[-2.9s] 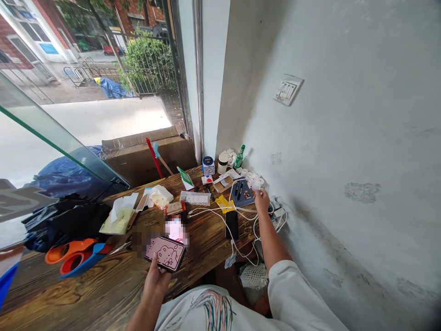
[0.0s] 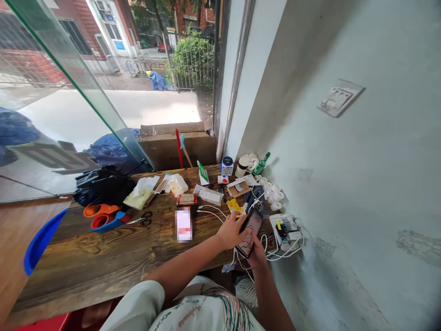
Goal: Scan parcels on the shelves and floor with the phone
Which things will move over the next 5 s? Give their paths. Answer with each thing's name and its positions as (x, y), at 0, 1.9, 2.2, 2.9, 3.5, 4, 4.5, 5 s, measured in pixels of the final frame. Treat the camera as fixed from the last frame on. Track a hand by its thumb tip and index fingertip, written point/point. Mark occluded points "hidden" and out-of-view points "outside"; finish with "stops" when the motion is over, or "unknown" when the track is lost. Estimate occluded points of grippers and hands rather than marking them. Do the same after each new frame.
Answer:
phone with pink cartoon case: (249, 232) (253, 205) (253, 205) (253, 205) (253, 205) hidden hidden hidden
smartphone with lit screen: (184, 224) (176, 221) (174, 234) outside hidden hidden hidden hidden
left hand: (251, 232)/(249, 216) (188, 236)/(177, 226) (190, 259)/(182, 242) outside/(34, 296) outside unknown
right hand: (249, 231)/(246, 229) (218, 230)/(223, 226) (194, 227)/(188, 227) (43, 281)/(50, 272) outside outside outside unknown

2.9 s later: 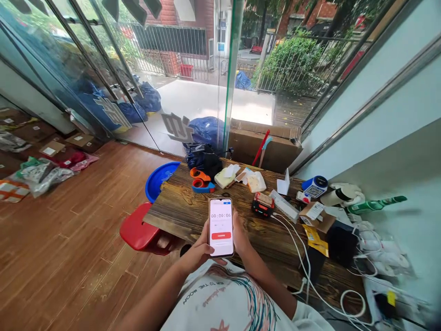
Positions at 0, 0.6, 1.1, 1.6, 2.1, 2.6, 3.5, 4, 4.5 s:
smartphone with lit screen: (221, 227) (96, 215) (79, 205) (77, 202) outside hidden hidden hidden hidden
left hand: (212, 253)/(211, 216) (82, 229)/(110, 204) (66, 220)/(90, 197) (72, 215)/(81, 202) outside unknown
right hand: (234, 212)/(223, 206) (112, 214)/(112, 210) (90, 206)/(95, 203) (86, 198)/(89, 195) outside unknown

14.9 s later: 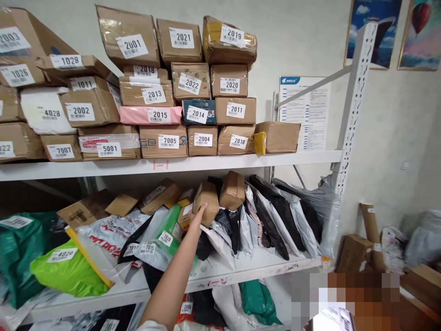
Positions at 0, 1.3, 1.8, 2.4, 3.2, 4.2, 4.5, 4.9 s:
smartphone with lit screen: hidden outside (236, 327) (181, 276) (174, 236) (173, 242) (178, 248) (181, 256)

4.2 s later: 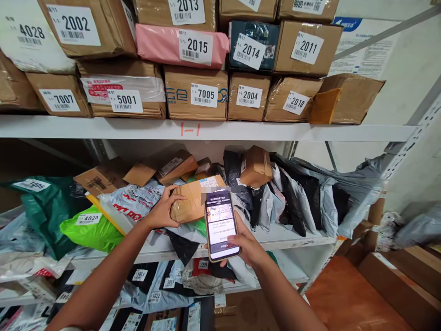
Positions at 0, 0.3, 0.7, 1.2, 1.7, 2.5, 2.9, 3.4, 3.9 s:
smartphone with lit screen: (221, 223) (222, 228) (223, 236) (231, 254) (250, 263) (247, 258) stops
right hand: (226, 238)/(222, 208) (225, 230)/(224, 214) (224, 250)/(228, 223) (232, 277)/(236, 233) (252, 288)/(255, 246) (250, 286)/(253, 243) (250, 284)/(251, 243) (253, 287)/(252, 244) (253, 289)/(252, 243)

